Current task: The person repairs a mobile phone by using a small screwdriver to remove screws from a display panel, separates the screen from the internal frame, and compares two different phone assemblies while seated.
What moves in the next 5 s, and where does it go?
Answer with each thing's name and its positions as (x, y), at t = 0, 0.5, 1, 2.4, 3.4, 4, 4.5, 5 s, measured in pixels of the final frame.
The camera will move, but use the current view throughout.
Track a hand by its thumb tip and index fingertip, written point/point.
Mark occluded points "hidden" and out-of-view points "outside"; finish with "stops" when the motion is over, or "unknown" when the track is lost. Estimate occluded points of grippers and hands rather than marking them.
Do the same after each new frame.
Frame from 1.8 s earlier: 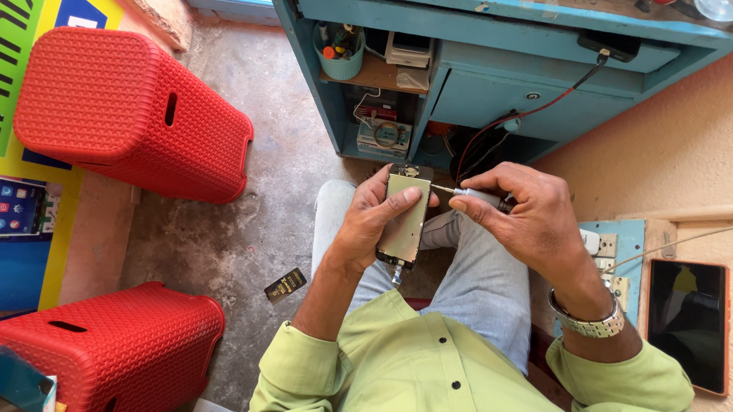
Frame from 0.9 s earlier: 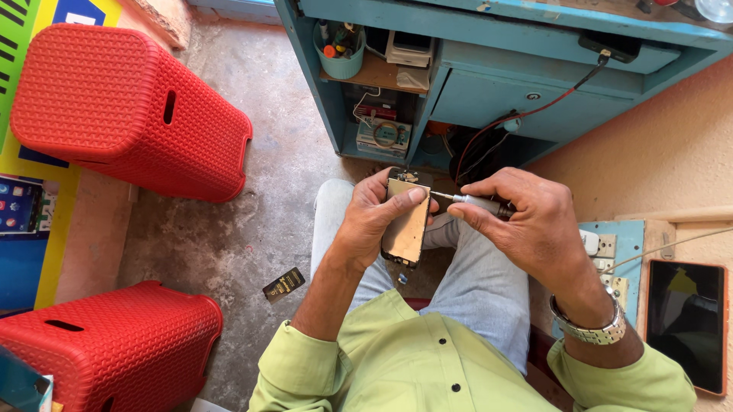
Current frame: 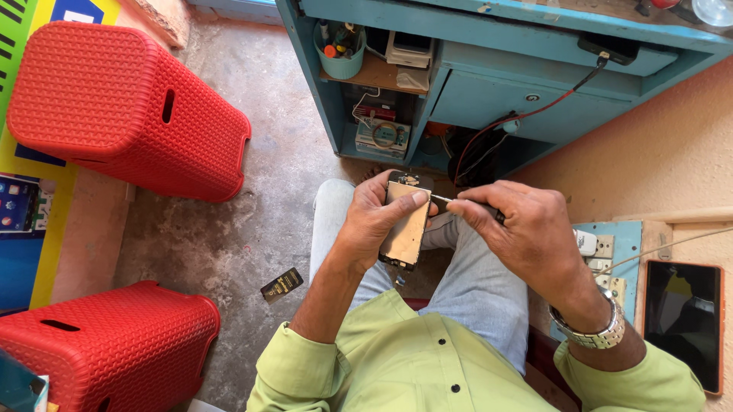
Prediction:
phone display panel: (404, 222) (415, 227) (404, 222) (254, 301) (298, 261) (348, 283) stops
small screwdriver: (472, 207) (463, 204) (491, 210) (558, 245) (514, 278) (551, 301) (557, 304) (558, 306)
left hand: (421, 194)/(420, 189) (434, 196)/(433, 192) (415, 188)/(415, 187) (242, 275)/(242, 275) (286, 244)/(282, 235) (338, 264)/(336, 260) (336, 267)/(333, 265) (336, 267)/(334, 267)
right hand: (455, 208)/(463, 197) (443, 213)/(460, 200) (469, 220)/(484, 207) (558, 252)/(552, 260) (504, 276)/(513, 280) (541, 302)/(545, 310) (554, 299)/(548, 310) (557, 302)/(553, 310)

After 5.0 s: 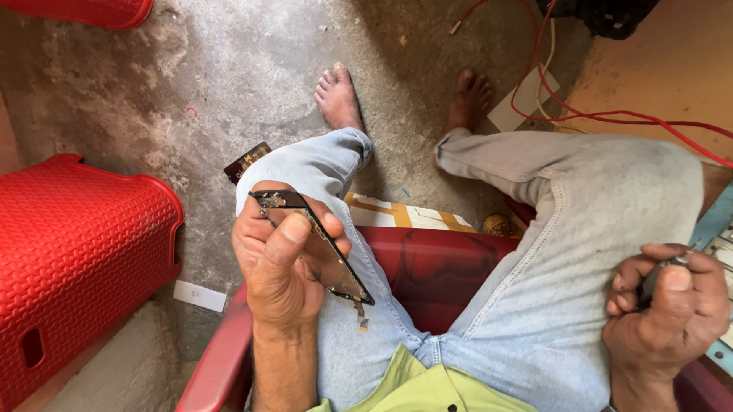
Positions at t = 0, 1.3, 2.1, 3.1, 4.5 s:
phone display panel: (317, 247) (321, 232) (323, 229) (326, 228) (332, 224)
small screwdriver: (669, 269) (663, 247) (646, 242) (644, 234) (650, 234)
left hand: (297, 222)/(296, 208) (301, 204)/(301, 186) (302, 199)/(305, 179) (306, 197)/(311, 179) (314, 194)/(317, 177)
right hand: (678, 270)/(651, 263) (662, 250)/(637, 248) (641, 249)/(619, 245) (638, 241)/(618, 239) (643, 241)/(622, 239)

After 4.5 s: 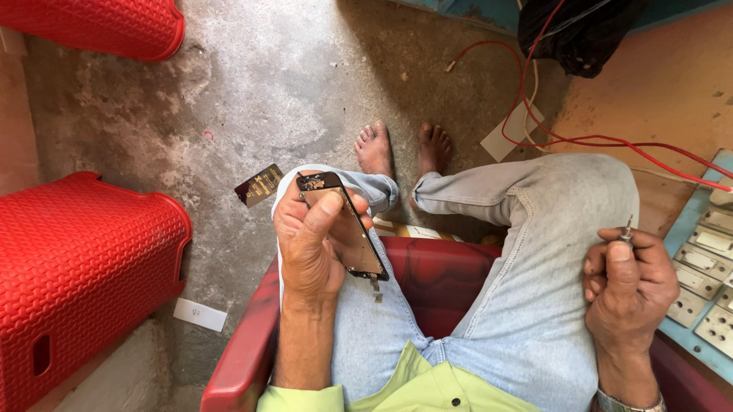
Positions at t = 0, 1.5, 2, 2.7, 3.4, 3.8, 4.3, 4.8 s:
phone display panel: (346, 227) hidden (357, 355) outside (415, 409) (431, 390) (419, 369) (349, 350)
small screwdriver: (626, 238) hidden hidden (547, 348) (530, 294) (533, 289) (551, 289) (535, 296)
eyeglasses: hidden hidden (515, 339) (431, 371) (436, 326) (431, 320) (448, 322) (455, 296)
left hand: (331, 199)/(333, 186) (337, 324)/(313, 275) (357, 324)/(306, 289) (361, 398)/(321, 368) (410, 409)/(426, 375) (412, 389)/(440, 358) (401, 387)/(429, 334) (372, 354)/(373, 326)
right hand: (621, 243)/(603, 243) (664, 293)/(659, 282) (583, 289)/(581, 276) (505, 365)/(494, 338) (490, 297)/(492, 263) (497, 287)/(492, 279) (521, 278)/(509, 267) (504, 284)/(493, 270)

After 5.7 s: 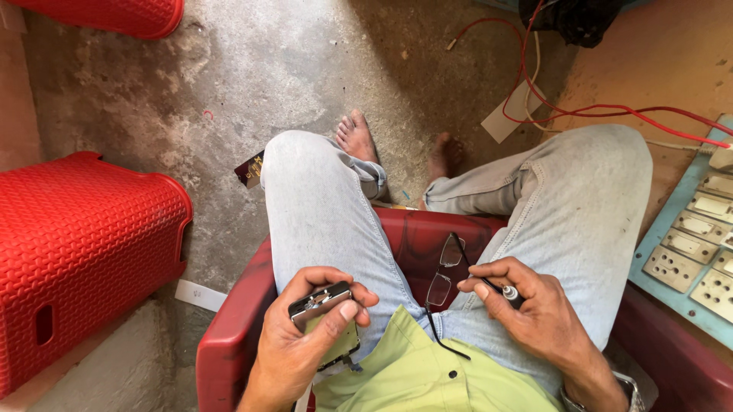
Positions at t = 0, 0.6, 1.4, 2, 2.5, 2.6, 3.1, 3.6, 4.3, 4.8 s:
phone display panel: (328, 323) (328, 317) (378, 319) (361, 309) (276, 316) (268, 314) (205, 317) (197, 311) stops
small screwdriver: (511, 295) (513, 294) (514, 332) (521, 346) (523, 310) (515, 303) (536, 276) (532, 276) (539, 274) (582, 214)
eyeglasses: (446, 272) (445, 272) (406, 248) (392, 284) (307, 281) (298, 274) (230, 264) (218, 255) stops
left hand: (349, 306)/(347, 284) (351, 300)/(347, 278) (402, 326)/(411, 293) (394, 317)/(398, 272) (305, 314)/(303, 254) (288, 311)/(285, 248) (193, 313)/(188, 246) (180, 304)/(173, 239) (183, 304)/(176, 239) (185, 308)/(176, 239)
right hand: (479, 290)/(474, 272) (480, 288)/(474, 268) (481, 331)/(466, 324) (491, 355)/(474, 350) (477, 326)/(462, 283) (472, 315)/(457, 279) (495, 278)/(486, 245) (490, 277)/(481, 247) (498, 276)/(490, 245) (537, 205)/(532, 193)

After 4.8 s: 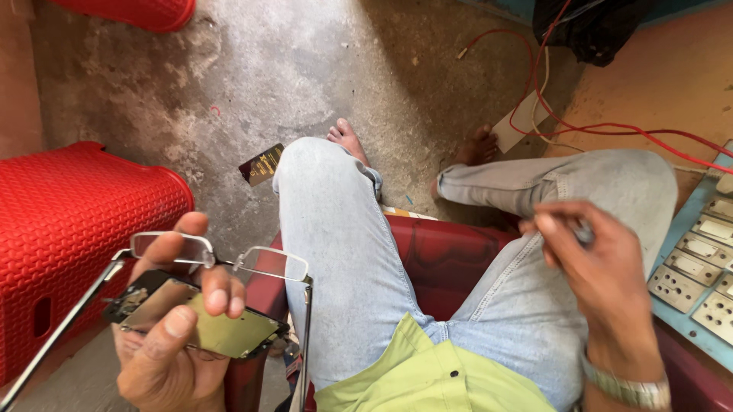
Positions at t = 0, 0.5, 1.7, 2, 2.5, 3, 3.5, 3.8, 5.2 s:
phone display panel: (199, 319) hidden hidden hidden (382, 249) (410, 228) (392, 218) (350, 199) outside
small screwdriver: (582, 233) (459, 145) (444, 123) (454, 88) (551, 104) (534, 265) (498, 266) (518, 269) outside
eyeglasses: (223, 261) (170, 340) hidden hidden (413, 264) (423, 257) (418, 246) (444, 253) outside
left hand: (183, 316)/(176, 244) (262, 221)/(252, 201) (339, 105)/(335, 100) (346, 202)/(336, 176) (422, 263)/(429, 252) (436, 262)/(441, 259) (418, 240)/(435, 226) (381, 173)/(391, 146) unknown
right hand: (538, 221)/(534, 209) (444, 144)/(449, 148) (428, 107)/(442, 117) (444, 70)/(448, 87) (522, 91)/(512, 113) (498, 261)/(501, 253) (470, 261)/(478, 254) (482, 267)/(492, 262) outside

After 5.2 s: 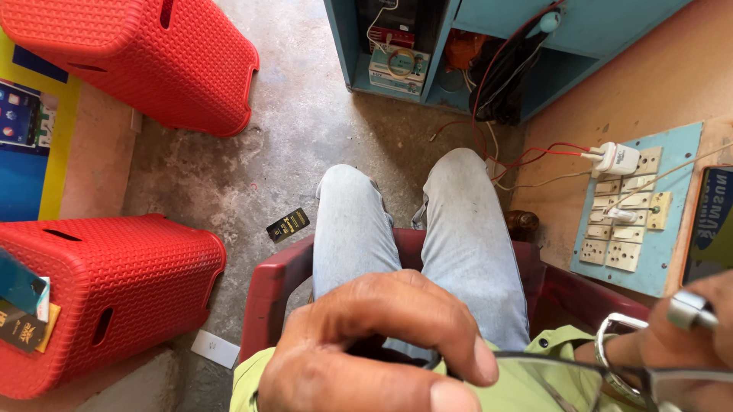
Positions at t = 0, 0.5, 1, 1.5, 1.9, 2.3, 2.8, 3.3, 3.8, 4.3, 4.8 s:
phone display panel: (372, 349) (352, 362) (333, 373) (417, 221) (442, 227) (441, 234) (439, 239) (437, 249) (428, 248) (418, 253) (417, 256)
small screwdriver: (689, 311) (639, 279) (591, 249) (544, 218) (525, 207) (511, 221) (498, 233) (499, 250) (512, 239) (481, 248) (473, 249)

